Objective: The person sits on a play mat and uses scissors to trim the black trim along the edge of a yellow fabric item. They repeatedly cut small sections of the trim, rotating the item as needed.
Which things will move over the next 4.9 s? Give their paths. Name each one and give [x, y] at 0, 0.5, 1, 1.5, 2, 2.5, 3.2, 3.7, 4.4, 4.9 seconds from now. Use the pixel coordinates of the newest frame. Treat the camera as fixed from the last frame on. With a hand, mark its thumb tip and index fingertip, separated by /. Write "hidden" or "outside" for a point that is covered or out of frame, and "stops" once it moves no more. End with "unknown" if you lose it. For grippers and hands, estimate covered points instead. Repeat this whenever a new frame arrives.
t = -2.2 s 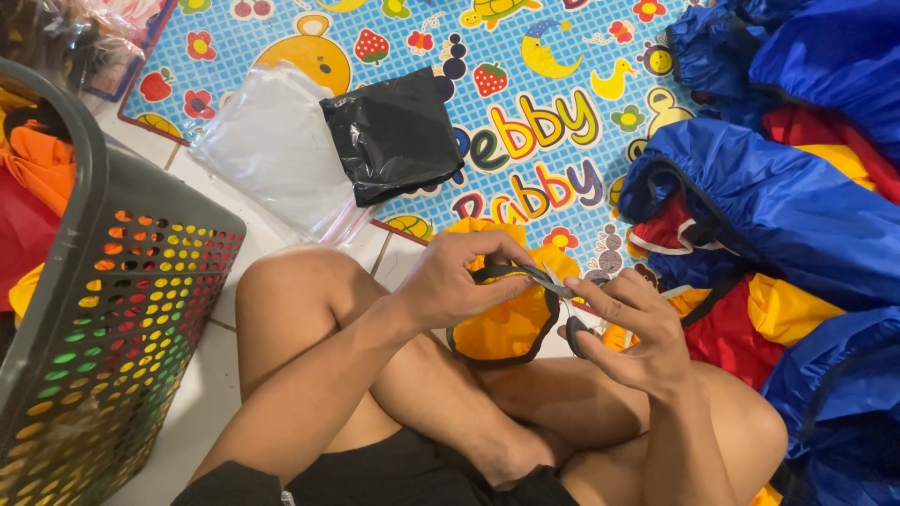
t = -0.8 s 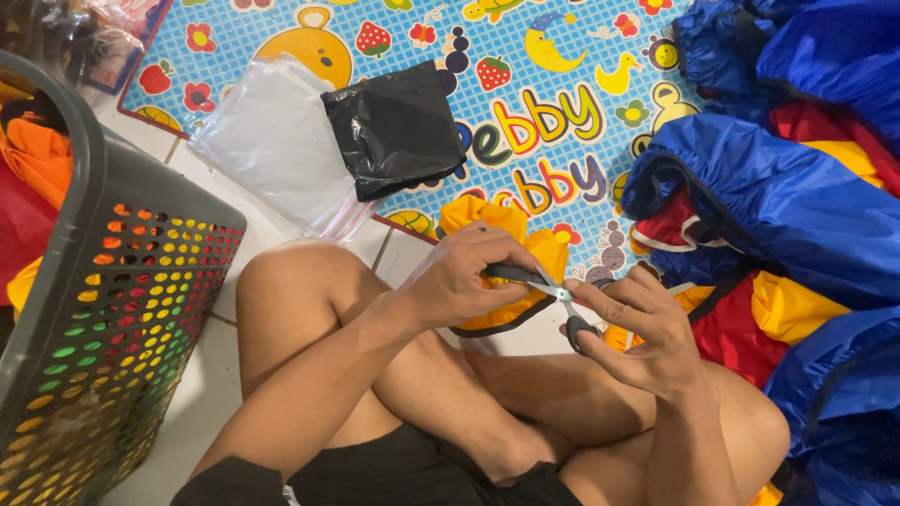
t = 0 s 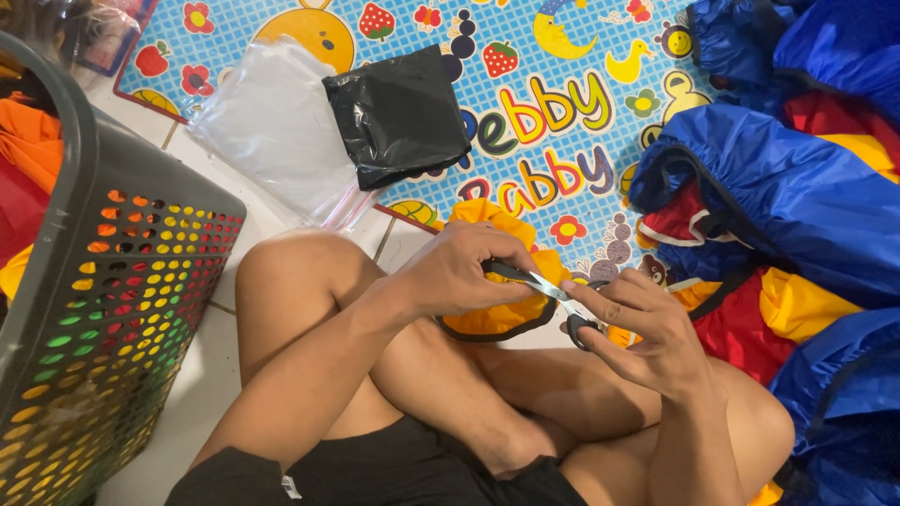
yellow fabric cover with black trim: [501, 288] [511, 285] [531, 274] [551, 265] [616, 237] [590, 302] [524, 271] [550, 310] [559, 306] [566, 267]
black-handled scissors: [571, 302] [616, 266] [642, 249] [630, 235] [777, 271] [718, 251] [618, 238] [617, 244] [632, 245] [651, 240]
left hand: [531, 290]/[540, 277] [541, 270]/[554, 252] [535, 245]/[538, 229] [541, 240]/[544, 222] [520, 309]/[523, 289] [546, 264]/[536, 227] [573, 289]/[577, 243] [569, 281]/[580, 245] [567, 283]/[572, 281] [555, 288]/[578, 266]
right hand: [580, 324]/[567, 292] [609, 284]/[618, 244] [635, 240]/[640, 222] [571, 302]/[588, 256] [695, 308]/[730, 320] [694, 262]/[698, 254] [584, 271]/[584, 260] [626, 262]/[610, 272] [641, 266]/[623, 271] [642, 277]/[628, 276]

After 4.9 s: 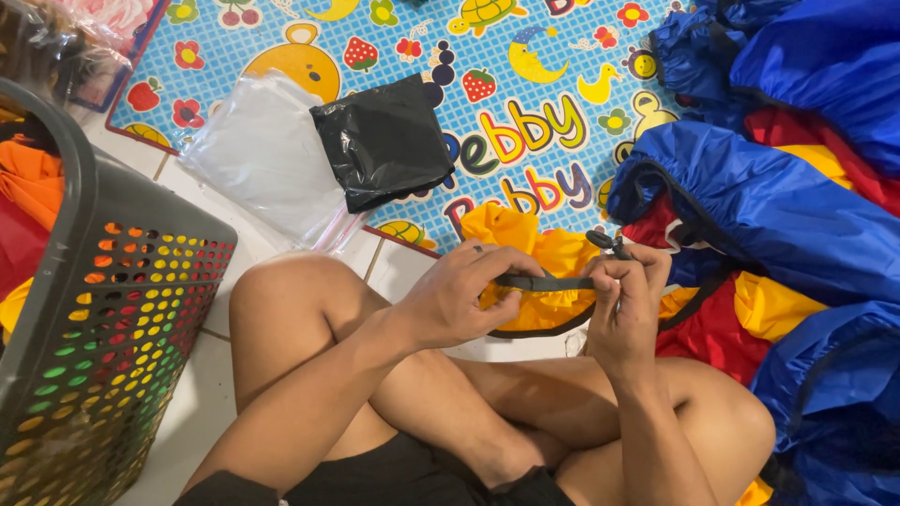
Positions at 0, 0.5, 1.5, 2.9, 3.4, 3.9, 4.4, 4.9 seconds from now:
yellow fabric cover with black trim: [534, 274] [532, 310] [550, 294] [523, 317] [538, 279] [559, 265] [548, 290] [522, 313]
black-handled scissors: [613, 246] [575, 266] [627, 260] [562, 259] [615, 244] [674, 246] [622, 259] [582, 243]
left hand: [523, 294]/[543, 272] [538, 306]/[530, 287] [497, 259]/[489, 271] [544, 273]/[539, 274] [500, 231]/[499, 247] [471, 227]/[464, 245] [506, 268]/[499, 271] [529, 275]/[521, 275]
right hand: [606, 280]/[595, 281] [571, 287]/[565, 292] [645, 269]/[635, 294] [550, 299]/[550, 268] [623, 265]/[617, 272] [705, 272]/[693, 281] [637, 280]/[627, 283] [564, 284]/[564, 259]

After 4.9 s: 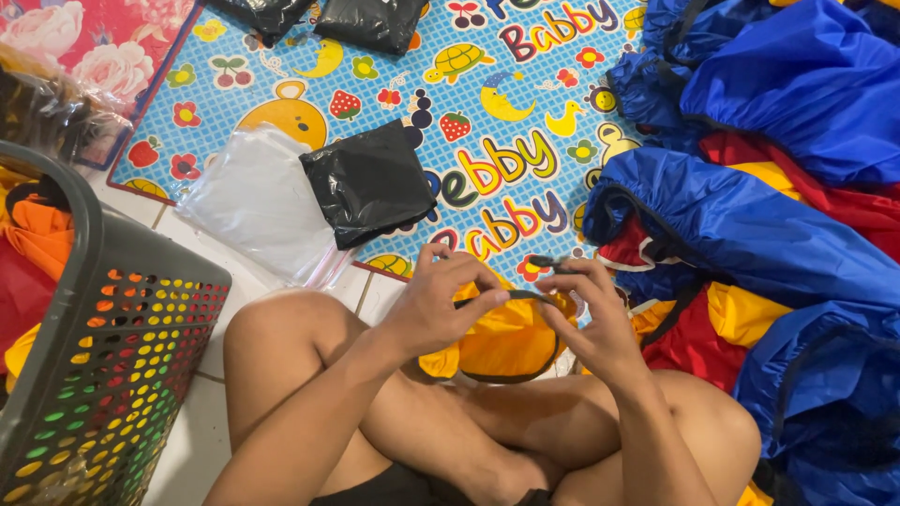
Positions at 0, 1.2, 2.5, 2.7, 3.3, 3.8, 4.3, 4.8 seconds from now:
yellow fabric cover with black trim: [503, 332] [539, 276] [495, 291] [490, 293] [531, 319] [538, 277] [534, 277] [530, 315]
black-handled scissors: [554, 264] [652, 249] [542, 273] [568, 251] [615, 268] [649, 270] [643, 268] [579, 297]
left hand: [505, 296]/[500, 297] [437, 239]/[439, 250] [515, 303]/[518, 288] [499, 290]/[502, 270] [476, 263]/[462, 250] [421, 223]/[385, 232] [422, 226]/[388, 239] [525, 300]/[525, 279]
right hand: [541, 303]/[539, 280] [688, 271]/[673, 288] [533, 309]/[530, 285] [545, 299]/[545, 265] [619, 292]/[618, 317] [676, 289]/[676, 314] [661, 284]/[664, 309] [545, 310]/[549, 315]

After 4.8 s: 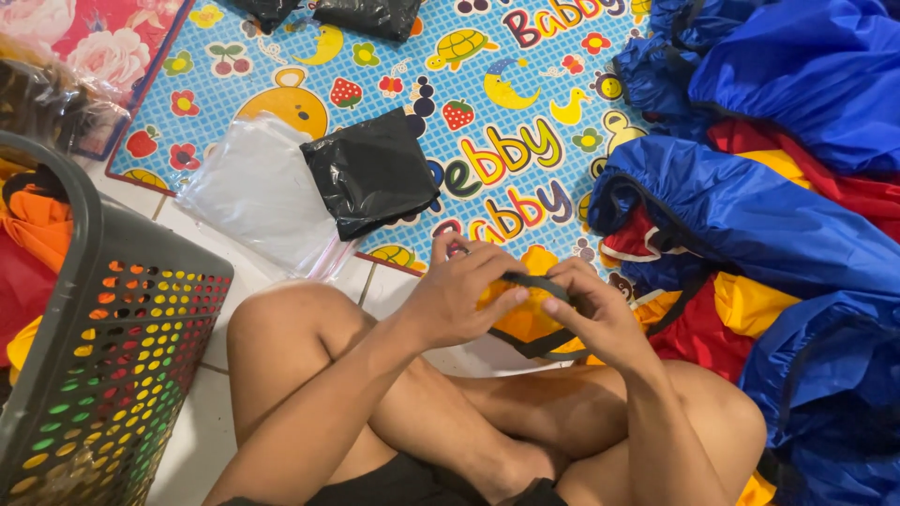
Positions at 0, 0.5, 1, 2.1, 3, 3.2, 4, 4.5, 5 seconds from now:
yellow fabric cover with black trim: [529, 306] [510, 282] [513, 298] [476, 321] [484, 346] [487, 328] [494, 308] stops
black-handled scissors: [579, 288] [567, 250] [606, 260] [565, 234] hidden hidden [549, 267] [583, 252] [580, 257]
left hand: [524, 292]/[525, 271] [478, 257]/[476, 253] [442, 235]/[440, 239] [501, 267]/[502, 272] [518, 297]/[526, 302] [510, 283]/[526, 279] [498, 275]/[517, 276] [507, 274]/[511, 275] [509, 273]/[521, 268]
right hand: [544, 301]/[549, 307] [558, 287]/[552, 269] [631, 288]/[623, 292] [516, 296]/[543, 256] [523, 295]/[511, 302] [547, 274]/[531, 264] [534, 287]/[542, 275] [568, 269]/[576, 262] [567, 273]/[577, 276]

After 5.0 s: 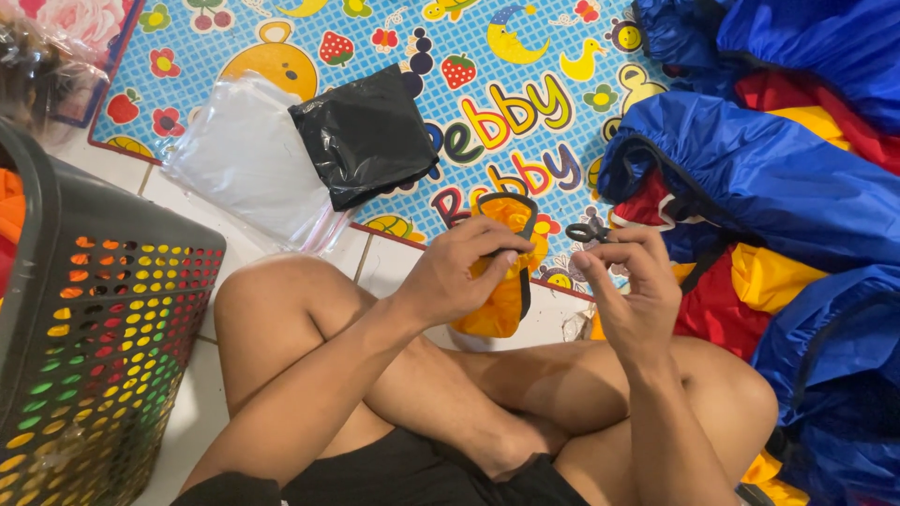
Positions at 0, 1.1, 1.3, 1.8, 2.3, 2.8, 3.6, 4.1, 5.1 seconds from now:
yellow fabric cover with black trim: [499, 281] [480, 279] [478, 280] [480, 282] [478, 283] [475, 287] [479, 282] [488, 284] [499, 316]
black-handled scissors: [593, 233] [577, 233] [578, 227] [576, 248] [556, 247] [532, 243] [573, 238] [564, 241] [578, 246]
left hand: [514, 252]/[528, 245] [491, 221]/[492, 222] [495, 225]/[493, 223] [495, 229]/[493, 220] [490, 219]/[487, 211] [491, 223]/[491, 212] [360, 258]/[366, 251] [489, 265]/[492, 247] [529, 278]/[530, 260]
right hand: [578, 250]/[589, 254] [611, 238]/[592, 258] [589, 238]/[582, 250] [555, 279]/[586, 224] [566, 265]/[563, 221] [545, 259]/[529, 218] [584, 253]/[581, 216] [565, 280]/[592, 220] [541, 276]/[582, 256]

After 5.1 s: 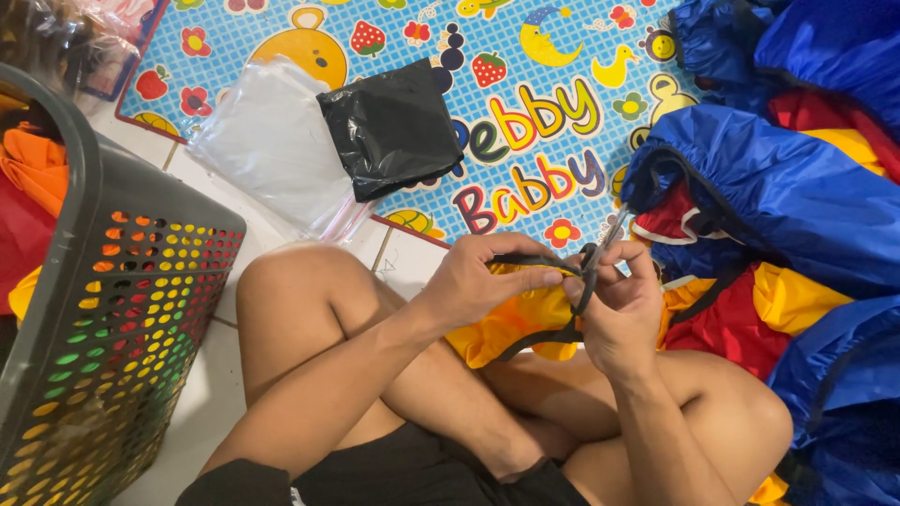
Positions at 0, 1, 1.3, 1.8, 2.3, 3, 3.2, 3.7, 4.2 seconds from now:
yellow fabric cover with black trim: [517, 315] [513, 274] [499, 280] [490, 268] [489, 277] [489, 288] stops
black-handled scissors: [605, 250] [611, 286] [589, 301] [569, 297] [559, 305] [560, 313] [561, 307] [556, 303] [548, 303]
left hand: [557, 278]/[558, 261] [535, 274]/[538, 258] [525, 276]/[527, 262] [520, 276]/[530, 258] [520, 296]/[531, 275] [517, 297]/[528, 279] stops
right hand: [565, 277]/[607, 261] [579, 313]/[656, 246] [590, 328]/[593, 271] [577, 322]/[574, 281] [570, 333]/[562, 291] [573, 334]/[562, 296] [574, 329]/[561, 295] [560, 344]/[554, 282] [557, 333]/[550, 287]

